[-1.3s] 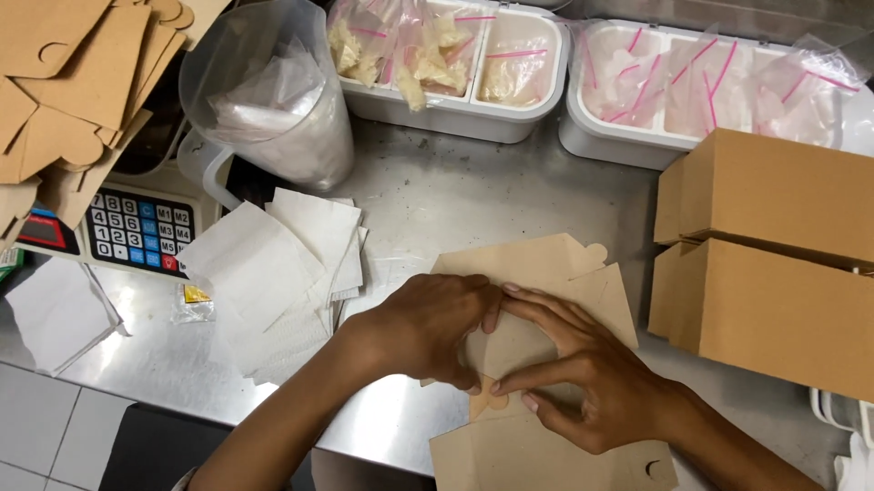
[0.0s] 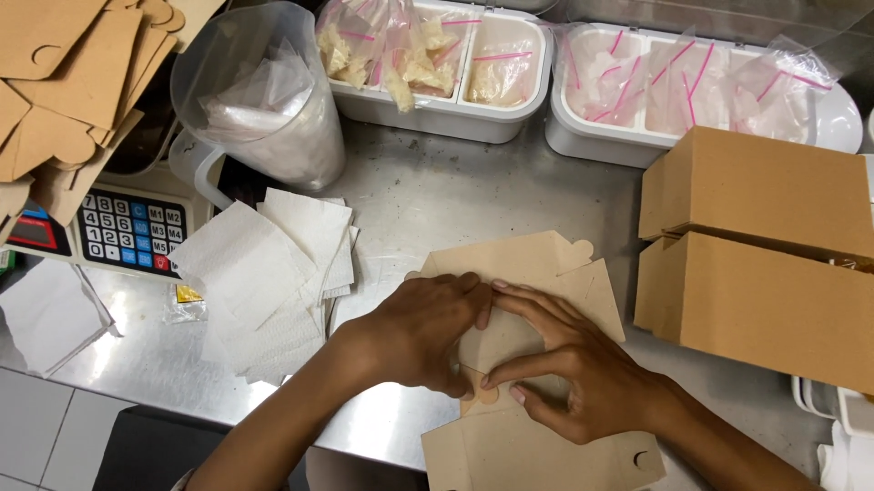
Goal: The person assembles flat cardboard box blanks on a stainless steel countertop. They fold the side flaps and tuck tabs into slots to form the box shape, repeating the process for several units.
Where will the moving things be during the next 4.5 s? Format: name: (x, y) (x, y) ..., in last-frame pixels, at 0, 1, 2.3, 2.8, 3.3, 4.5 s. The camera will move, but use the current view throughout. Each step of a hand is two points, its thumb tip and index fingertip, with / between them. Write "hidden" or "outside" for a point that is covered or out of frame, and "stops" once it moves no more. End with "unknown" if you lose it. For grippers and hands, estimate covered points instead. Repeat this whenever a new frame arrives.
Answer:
brown cardboard box blank: (530, 378) (532, 379) (530, 377) (536, 387) (548, 413) (482, 360)
left hand: (466, 402)/(476, 328) (469, 366)/(472, 329) (465, 413)/(479, 330) (458, 378)/(477, 332) (474, 418)/(503, 369) (353, 425)/(339, 440)
right hand: (517, 387)/(484, 388) (518, 386)/(485, 388) (514, 383)/(482, 387) (522, 388)/(489, 390) (531, 354)/(524, 357) (591, 398)/(573, 354)

